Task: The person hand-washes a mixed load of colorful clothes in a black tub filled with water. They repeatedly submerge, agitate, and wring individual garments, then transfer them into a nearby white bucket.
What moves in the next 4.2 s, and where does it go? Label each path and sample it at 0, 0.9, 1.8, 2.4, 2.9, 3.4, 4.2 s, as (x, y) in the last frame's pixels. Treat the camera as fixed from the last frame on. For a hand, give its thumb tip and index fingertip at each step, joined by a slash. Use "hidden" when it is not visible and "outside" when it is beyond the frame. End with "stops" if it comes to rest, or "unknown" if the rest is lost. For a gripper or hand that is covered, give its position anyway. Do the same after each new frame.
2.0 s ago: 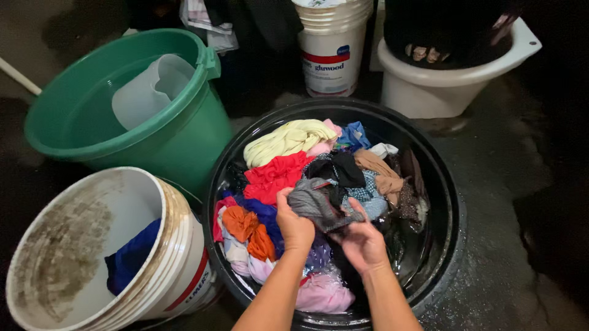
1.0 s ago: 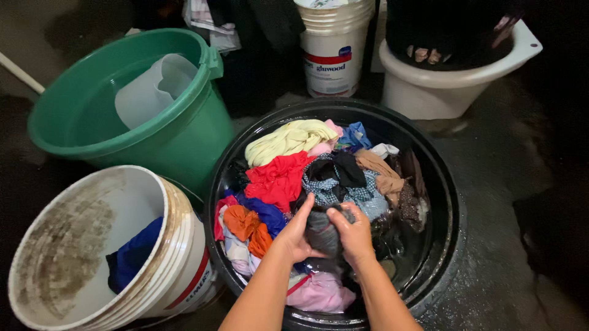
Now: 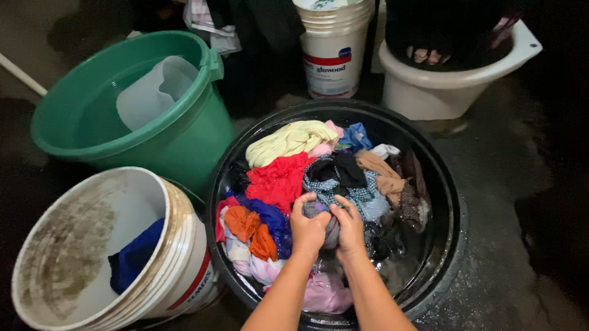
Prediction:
gray garment with purple trim: (326, 223) (348, 251) (306, 234) (355, 241) (317, 236) (115, 217) (100, 255)
left hand: (324, 214)/(316, 199) (351, 252)/(360, 243) (368, 258)/(374, 250) (348, 259)/(352, 251) (311, 231)/(290, 218) (93, 220)/(107, 208) (82, 270)/(67, 248)
right hand: (334, 208)/(333, 202) (319, 205)/(319, 214) (315, 228)/(313, 224) (321, 199)/(327, 209) (316, 211)/(318, 211) (110, 185)/(122, 185) (91, 247)/(95, 215)

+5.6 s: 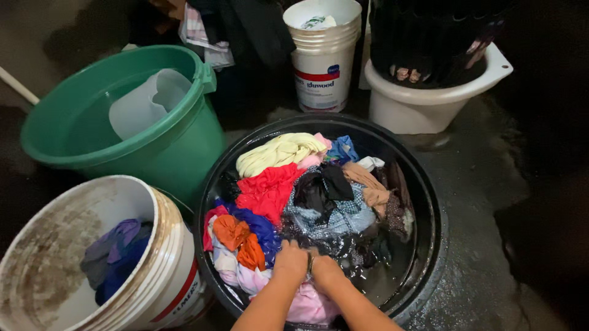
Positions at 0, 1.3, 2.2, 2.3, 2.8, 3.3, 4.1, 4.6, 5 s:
small off-white garment: hidden hidden (311, 251) (312, 248) (309, 260) (310, 254) (309, 269) (314, 250) (308, 245)
pink garment with red trim: (310, 302) (302, 260) (300, 285) stops
left hand: (301, 257)/(300, 256) (303, 220)/(301, 210) (319, 234)/(320, 235) (319, 224)/(321, 225) (301, 265)/(300, 262) (311, 219)/(309, 229) (299, 281)/(295, 273) (318, 249)/(319, 243) (303, 226)/(311, 230)
right hand: (315, 272)/(313, 254) (324, 223)/(324, 210) (316, 254)/(318, 239) (318, 248)/(319, 239) (318, 273)/(318, 253) (323, 247)/(315, 243) (315, 277)/(320, 270) (326, 223)/(317, 226) (316, 224)/(325, 213)

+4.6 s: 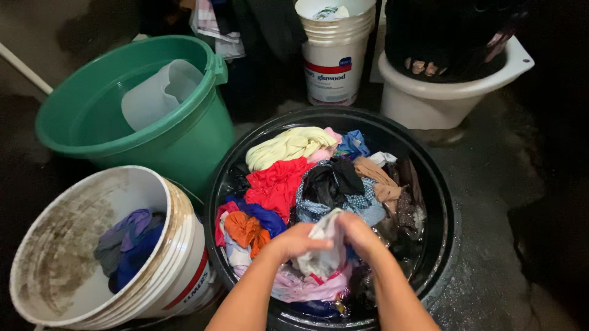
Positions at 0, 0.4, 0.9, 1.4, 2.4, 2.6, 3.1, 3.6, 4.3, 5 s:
small off-white garment: (324, 246) (318, 242) (321, 226) (316, 238) (335, 220) (329, 228) (327, 228) (327, 240) (332, 214) (323, 229)
left hand: (328, 246)/(329, 240) (313, 222)/(320, 226) (300, 207)/(311, 210) (306, 249)/(304, 242) (317, 250)/(321, 242) (321, 268)/(320, 259) (318, 262)/(318, 255) (317, 236)/(316, 232) (286, 191)/(295, 199) (317, 249)/(307, 234)
right hand: (336, 220)/(327, 223) (326, 221)/(335, 210) (347, 194)/(338, 198) (323, 264)/(325, 247) (341, 196)/(339, 198) (325, 210)/(325, 207) (328, 248)/(334, 224) (334, 254)/(343, 231) (358, 205)/(355, 210) (326, 239)/(331, 231)

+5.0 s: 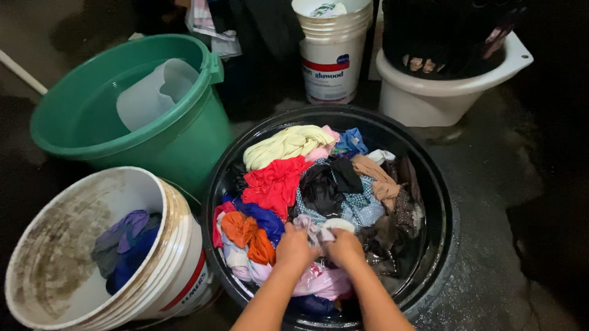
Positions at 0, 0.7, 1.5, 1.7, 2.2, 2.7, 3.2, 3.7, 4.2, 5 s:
small off-white garment: (321, 232) (330, 242) (322, 239) (320, 240) (337, 232) (336, 229) (324, 233) (324, 220) (320, 221) (329, 236)
left hand: (315, 252)/(305, 237) (315, 205)/(313, 210) (308, 249)/(308, 242) (310, 252)/(309, 253) (346, 190)/(331, 180) (323, 241)/(324, 231) (310, 259)/(314, 229) (326, 230)/(321, 216) (321, 219)/(314, 211) (328, 236)/(333, 224)
right hand: (324, 242)/(329, 234) (332, 227)/(339, 219) (317, 245)/(319, 237) (315, 252)/(317, 241) (334, 216)/(323, 182) (310, 237)/(317, 227) (318, 246)/(318, 241) (316, 211)/(317, 203) (329, 204)/(314, 213) (324, 213)/(325, 210)

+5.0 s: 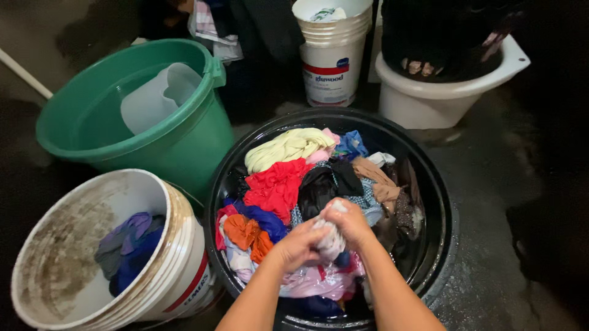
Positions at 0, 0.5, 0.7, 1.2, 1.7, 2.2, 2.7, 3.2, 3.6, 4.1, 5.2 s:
small off-white garment: (329, 235) (328, 225) (327, 223) (319, 225) (335, 236) (329, 216) (323, 211) (323, 205) (333, 213) (331, 233) (322, 230)
left hand: (328, 235)/(334, 224) (340, 252)/(338, 233) (339, 242)/(330, 234) (331, 244)/(322, 239) (341, 238)/(351, 244) (340, 229)/(334, 229) (318, 221)/(311, 204) (306, 180)/(317, 188) (333, 196)/(331, 188) (356, 273)/(345, 265) (314, 246)/(310, 225)
right hand: (325, 213)/(325, 211) (318, 207)/(316, 199) (319, 190)/(317, 202) (313, 201)/(315, 211) (368, 211)/(323, 190) (314, 199)/(327, 198) (326, 185)/(334, 195) (325, 192)/(337, 201) (346, 195)/(332, 199) (299, 200)/(317, 218) (325, 206)/(323, 214)

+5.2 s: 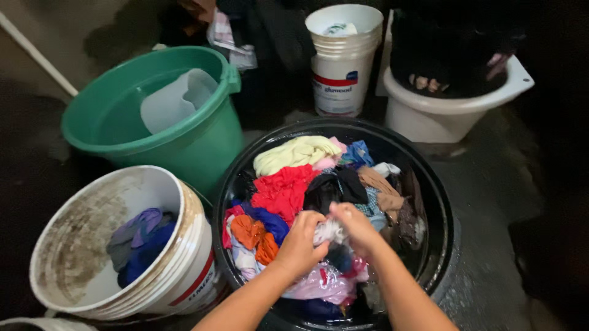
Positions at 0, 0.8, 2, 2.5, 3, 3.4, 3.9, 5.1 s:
small off-white garment: (329, 232) (183, 195) (142, 240) stops
pink garment with red trim: (322, 284) (322, 284) (322, 284) (322, 284) (324, 272) (328, 253) (322, 247) (331, 242)
left hand: (325, 243)/(322, 222) (115, 232)/(102, 209) (155, 221)/(155, 207) (304, 245)/(303, 230) (316, 270)/(315, 263) (316, 226)/(312, 224) (318, 255)/(316, 242) (330, 235)/(313, 235)
right hand: (335, 206)/(333, 214) (113, 203)/(129, 191) (153, 221)/(144, 204) (306, 242)/(306, 224) (322, 279)/(319, 266) (328, 226)/(334, 223) (317, 254)/(319, 236) (344, 231)/(347, 222)

